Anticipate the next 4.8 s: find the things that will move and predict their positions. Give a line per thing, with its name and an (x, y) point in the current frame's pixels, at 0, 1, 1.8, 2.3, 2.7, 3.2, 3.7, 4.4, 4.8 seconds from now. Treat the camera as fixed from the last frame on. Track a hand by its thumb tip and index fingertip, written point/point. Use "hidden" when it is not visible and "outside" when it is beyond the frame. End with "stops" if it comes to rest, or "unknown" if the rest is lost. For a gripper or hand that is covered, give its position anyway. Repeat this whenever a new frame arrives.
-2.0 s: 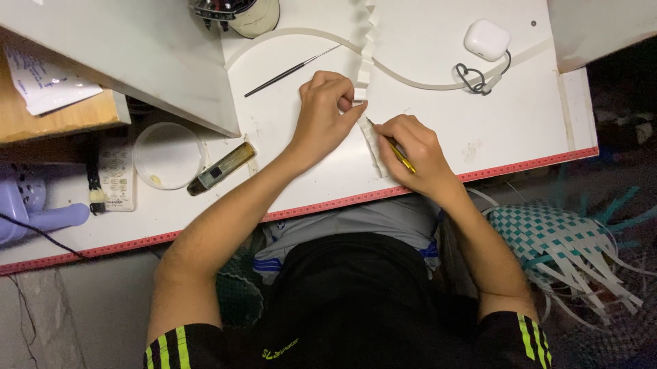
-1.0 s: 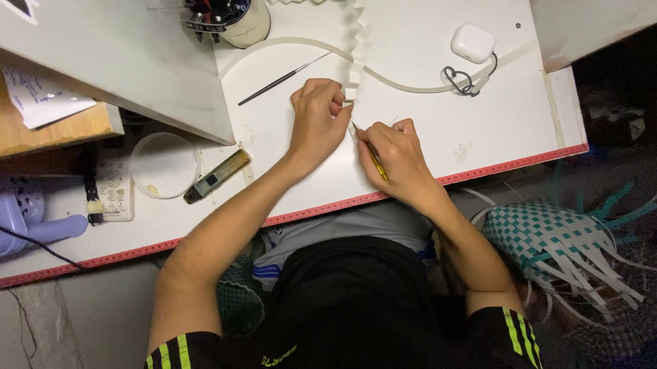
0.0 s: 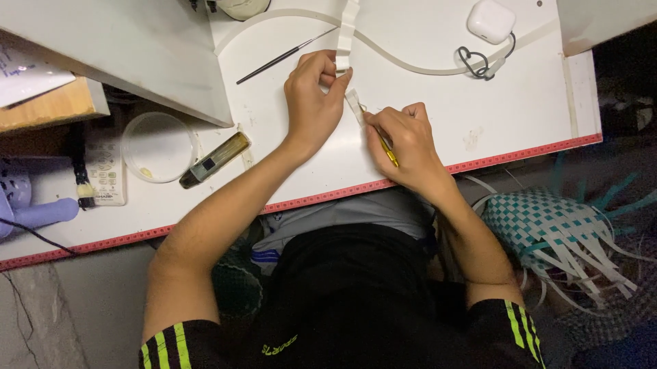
white zigzag-folded strip: (344, 49) (331, 47) (314, 39) (266, 5) (323, 34) (356, 56) (359, 56) stops
yellow craft knife: (384, 144) (379, 143) (380, 144) (381, 142) (406, 135) (390, 136) (380, 135) (377, 131) (372, 134)
left hand: (347, 74)/(330, 85) (330, 68)/(324, 83) (318, 52)/(321, 70) (300, 16)/(284, 23) (339, 57)/(317, 65) (358, 88)/(340, 90) (356, 86)/(344, 93) stops
right hand: (370, 127)/(368, 131) (368, 127)/(366, 131) (368, 128)/(364, 129) (372, 126)/(366, 127) (393, 118)/(386, 112) (373, 124)/(368, 119) (366, 123)/(358, 121) (362, 115)/(355, 118) (359, 117)/(356, 123)

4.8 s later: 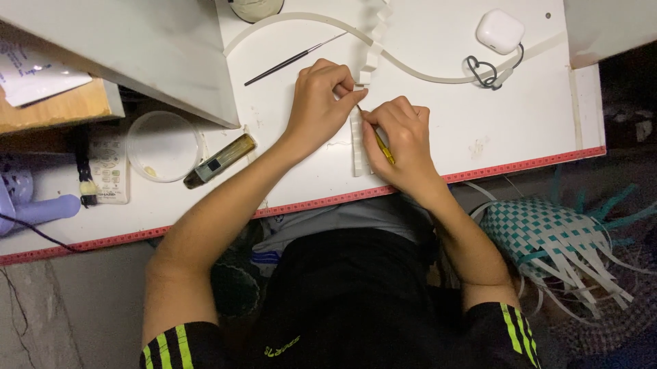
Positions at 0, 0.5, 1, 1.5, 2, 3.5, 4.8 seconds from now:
white zigzag-folded strip: (371, 64) (366, 59) (366, 60) (364, 61) (361, 59) (349, 49) (328, 32)
yellow craft knife: (380, 140) (376, 139) (374, 139) (373, 141) (373, 140) (374, 149) (400, 146)
left hand: (365, 92)/(348, 101) (363, 89)/(347, 95) (363, 88)/(345, 95) (361, 88)/(346, 95) (360, 87)/(348, 94) (358, 73)/(342, 85) (347, 58)/(325, 74)
right hand: (367, 124)/(364, 130) (364, 124)/(366, 130) (363, 123)/(360, 129) (363, 125)/(362, 130) (363, 125)/(365, 132) (365, 132)/(364, 135) (386, 131)/(383, 124)

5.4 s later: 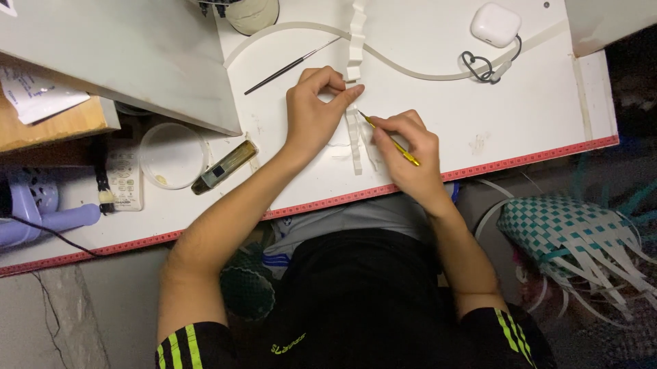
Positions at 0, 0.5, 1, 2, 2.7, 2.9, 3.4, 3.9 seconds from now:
white zigzag-folded strip: (355, 57) (365, 68) (369, 63) (443, 46) (373, 41) (370, 52) (365, 55) (363, 55)
yellow craft knife: (392, 141) (378, 144) (377, 145) (451, 128) (413, 114) stops
metallic vape device: (225, 167) (225, 167) (225, 167) (225, 167) (212, 173) (194, 181) (463, 288) outside
left hand: (359, 89)/(344, 96) (363, 98)/(348, 105) (363, 100)/(360, 83) (433, 86)/(414, 82) (377, 81)/(367, 81) (374, 92)/(367, 90) (368, 95)/(364, 93) (375, 94)/(356, 99)
right hand: (377, 130)/(368, 122) (365, 134)/(358, 128) (363, 136)/(358, 132) (426, 124)/(456, 95) (232, 151)/(235, 159) (221, 160)/(224, 162) (486, 256)/(401, 269) outside

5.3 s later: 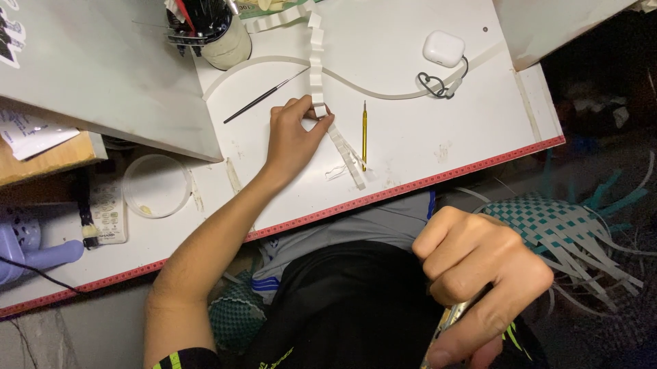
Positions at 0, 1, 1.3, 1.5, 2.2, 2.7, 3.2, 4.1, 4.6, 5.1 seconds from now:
white zigzag-folded strip: (316, 86) (315, 86) (319, 87) (321, 90) (325, 93) (327, 91) (322, 88) (323, 91) (323, 96) (325, 99)
yellow craft knife: (364, 135) (364, 135) (364, 135) (364, 135) (373, 162) (376, 183) (380, 184) (401, 191) (391, 159) (378, 152)
metallic vape device: (452, 323) (447, 118) (438, 117) (441, 114) (453, 117) stops
left hand: (330, 119)/(312, 126) (327, 122)/(318, 108) (327, 124)/(318, 117) (331, 125)/(321, 118) (329, 123)/(326, 122) (329, 123)/(327, 119) (327, 125)/(323, 119) (326, 125)/(324, 122) (328, 126)/(325, 124) (330, 128)/(327, 127)
right hand: outside/(427, 363) (433, 124)/(459, 111) (426, 122)/(448, 114) (430, 121)/(448, 109) (376, 186)/(365, 167) (374, 201)/(367, 185) (371, 200)/(374, 188) (406, 190)/(398, 184) (397, 158)/(379, 151) (368, 137)/(353, 138)

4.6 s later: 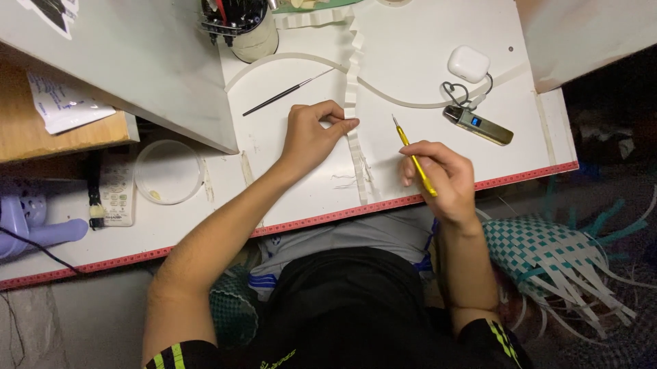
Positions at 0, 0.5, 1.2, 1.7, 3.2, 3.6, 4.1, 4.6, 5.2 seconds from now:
yellow craft knife: (415, 159) (401, 152) (393, 162) (390, 163) (383, 160) (378, 159) stops
right hand: (420, 159)/(403, 151) (393, 136)/(378, 136) (390, 151)/(373, 166) (388, 154)/(374, 169) (379, 154)/(365, 163) (374, 152)/(360, 162) (371, 154)/(361, 166) (373, 154)/(365, 168) (373, 156)/(366, 171)

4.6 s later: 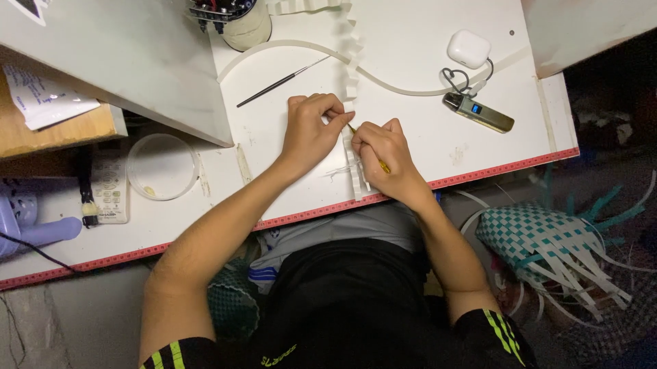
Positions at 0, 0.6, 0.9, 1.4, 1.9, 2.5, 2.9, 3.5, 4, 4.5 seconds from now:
white zigzag-folded strip: (351, 86) (349, 91) (349, 90) (347, 89) (347, 90) (349, 91) (348, 89) (342, 86) (339, 85) (328, 74)
left hand: (351, 116)/(345, 118) (350, 116)/(344, 120) (350, 117)/(343, 121) (347, 115)/(342, 118) (346, 113)/(344, 118) (346, 115)/(345, 120) (346, 114)/(344, 118) (344, 110)/(339, 117) (346, 107)/(336, 118) (337, 95)/(326, 109)
right hand: (367, 144)/(360, 158) (367, 146)/(360, 161) (369, 144)/(359, 159) (371, 143)/(362, 159) (372, 151)/(364, 166) (370, 151)/(363, 166) (368, 152)/(361, 168) (369, 154)/(361, 167) (374, 157)/(364, 167) (377, 156)/(367, 168)

